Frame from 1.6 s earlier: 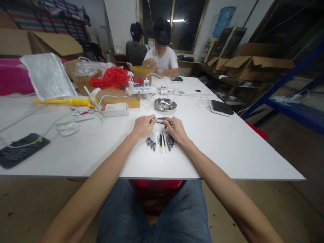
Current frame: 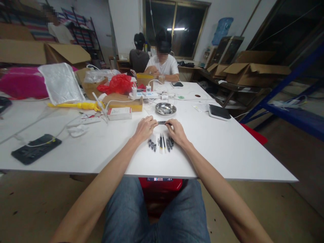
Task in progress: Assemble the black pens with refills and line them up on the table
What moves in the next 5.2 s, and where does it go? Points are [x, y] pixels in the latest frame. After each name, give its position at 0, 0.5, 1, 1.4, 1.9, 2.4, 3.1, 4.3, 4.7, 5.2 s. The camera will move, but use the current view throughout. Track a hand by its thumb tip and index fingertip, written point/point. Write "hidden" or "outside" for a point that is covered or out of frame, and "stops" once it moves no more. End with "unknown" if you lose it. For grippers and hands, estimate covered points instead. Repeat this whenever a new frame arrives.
clear pen barrel with black clip: [156, 123] [146, 119] [148, 119] [150, 121] [150, 121] [150, 121] [147, 122] [148, 138] stops
black ink refill: hidden [157, 117] [158, 118] [159, 119] [159, 119] [160, 119] [172, 120] [160, 142] stops
black pen grip section: [167, 123] [172, 122] [166, 130] [165, 134] [171, 126] [173, 131] [174, 138] stops
left hand: [158, 124]/[156, 127] [150, 118]/[150, 123] [151, 119]/[151, 124] [153, 120]/[153, 125] [153, 120]/[153, 125] [154, 121]/[154, 125] [152, 119]/[155, 116] [151, 128]/[152, 127] [151, 125]/[151, 128] [152, 122]/[152, 126]
right hand: [167, 125]/[165, 126] [168, 121]/[167, 125] [160, 134]/[158, 133] [158, 136]/[157, 139] [167, 126]/[164, 126] [171, 130]/[171, 132] [178, 115]/[176, 120] [162, 129]/[162, 131] [166, 123]/[165, 119] [169, 122]/[166, 122]

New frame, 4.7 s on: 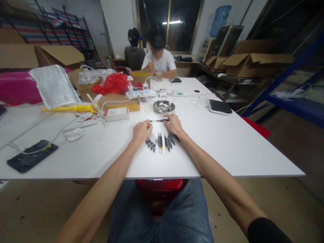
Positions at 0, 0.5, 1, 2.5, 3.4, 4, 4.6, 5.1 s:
clear pen barrel with black clip: [155, 121] [155, 120] [156, 120] [153, 123] [152, 126] [152, 125] [150, 126] [153, 125]
black pen grip section: [166, 120] [165, 121] [165, 120] [163, 121] [161, 125] [161, 124] [158, 127] [161, 125]
left hand: [150, 125]/[150, 128] [151, 122]/[150, 126] [154, 122]/[154, 121] [149, 123]/[152, 127] [154, 124]/[153, 129] [153, 123]/[152, 127] [149, 121]/[147, 128] [156, 126]/[156, 126]
right hand: [165, 122]/[163, 118] [168, 121]/[165, 121] [166, 116]/[164, 122] [159, 122]/[158, 121] [157, 125]/[156, 124] [158, 125]/[158, 126] [156, 126]/[154, 129] [161, 126]/[157, 126]

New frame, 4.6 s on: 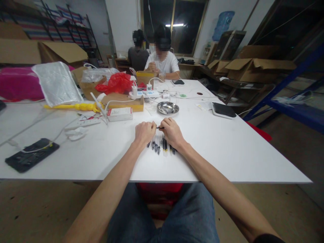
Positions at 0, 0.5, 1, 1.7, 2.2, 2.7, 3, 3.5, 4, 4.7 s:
clear pen barrel with black clip: [155, 128] [158, 127] [152, 128] [148, 123] [149, 124] [149, 124] [148, 124] [150, 126] stops
black ink refill: hidden hidden [161, 126] [155, 122] [156, 122] [156, 122] [155, 122] [156, 124] [156, 124] [159, 123]
black pen grip section: [163, 128] [166, 127] [170, 125] [175, 122] [169, 130] [167, 133] [167, 133] [167, 133] [175, 126] [179, 137]
left hand: [153, 123]/[151, 129] [161, 127]/[160, 128] [157, 127]/[155, 131] [149, 123]/[152, 126] [150, 124]/[153, 126] [149, 125]/[153, 126] [149, 125]/[153, 126] [150, 127]/[154, 128] [152, 126]/[153, 128] [155, 125]/[157, 127]
right hand: [161, 127]/[159, 131] [165, 127]/[161, 127] [168, 126]/[164, 126] [172, 121]/[170, 123] [162, 129]/[161, 132] [160, 136]/[159, 138] [165, 136]/[161, 138] [162, 135]/[159, 137] [170, 126]/[168, 127] [178, 126]/[177, 128]

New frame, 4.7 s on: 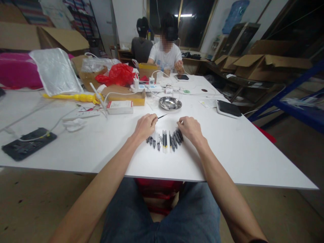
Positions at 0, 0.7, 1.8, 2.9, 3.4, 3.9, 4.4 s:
clear pen barrel with black clip: [153, 120] [148, 118] [148, 130] [147, 133] stops
black ink refill: [160, 117] [174, 113] [166, 138] stops
left hand: [156, 119]/[158, 122] [151, 117]/[151, 118] [152, 122]/[151, 124] [148, 116]/[151, 120] [148, 116]/[152, 117] [152, 119]/[154, 121] [152, 122]/[156, 123]
right hand: [180, 122]/[179, 125] [179, 110]/[180, 113] [165, 129]/[166, 131] [179, 119]/[175, 121] [176, 119]/[173, 119] [175, 118]/[172, 119] [180, 117]/[177, 119]

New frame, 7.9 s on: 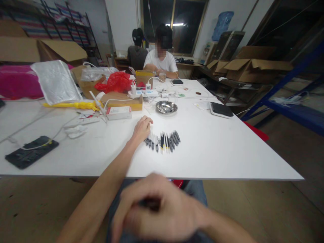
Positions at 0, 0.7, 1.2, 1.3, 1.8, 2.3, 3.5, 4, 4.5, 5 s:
clear pen barrel with black clip: [145, 137] [145, 137] [145, 137] [145, 137] [145, 137] [145, 137] [145, 137] [145, 137] [154, 126] [155, 126]
black ink refill: [164, 141] [164, 141] [164, 141] [164, 141] [164, 141] [164, 139] [166, 125] [171, 124] [170, 121] [163, 124]
left hand: [148, 124]/[153, 125] [147, 122]/[151, 123] [145, 122]/[150, 122] [144, 124]/[149, 122] [147, 125]/[148, 123] [149, 128]/[150, 125] [147, 126]/[148, 125] [148, 123]/[149, 120] [160, 126]/[162, 126] [162, 124]/[163, 124]
right hand: [121, 209]/[114, 211] [163, 130]/[165, 130] [165, 130]/[162, 129] [166, 130]/[161, 129] [161, 151]/[158, 124] [161, 150]/[158, 123] [165, 132]/[162, 115] [172, 121]/[174, 111] [178, 115]/[182, 115] [168, 120]/[171, 122]

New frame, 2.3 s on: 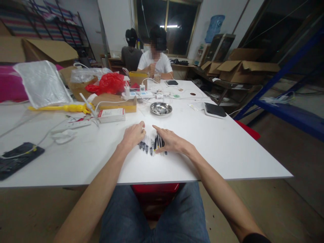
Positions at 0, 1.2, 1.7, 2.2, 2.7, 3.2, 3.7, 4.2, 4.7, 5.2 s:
clear pen barrel with black clip: hidden [139, 140] [139, 140] [148, 128] [149, 129] [150, 130] [143, 128] [144, 128] [144, 128] [145, 131]
black ink refill: [158, 142] [160, 128] [164, 126] [164, 123] [156, 126] [155, 128] [148, 124] [149, 125] [150, 124] [153, 127]
left hand: [142, 130]/[144, 127] [141, 129]/[142, 128] [142, 125]/[143, 123] [154, 128]/[156, 128] [155, 127]/[157, 127] [157, 128]/[156, 132] [147, 126]/[147, 130] [148, 126]/[148, 130] [149, 126]/[148, 130] [153, 129]/[151, 133]
right hand: [155, 153]/[151, 126] [159, 135]/[155, 117] [166, 123]/[168, 113] [172, 117]/[175, 117] [161, 122]/[165, 125] [158, 124]/[162, 132] [152, 147]/[153, 141] [152, 146]/[154, 142] [152, 144]/[153, 141] [163, 123]/[167, 122]

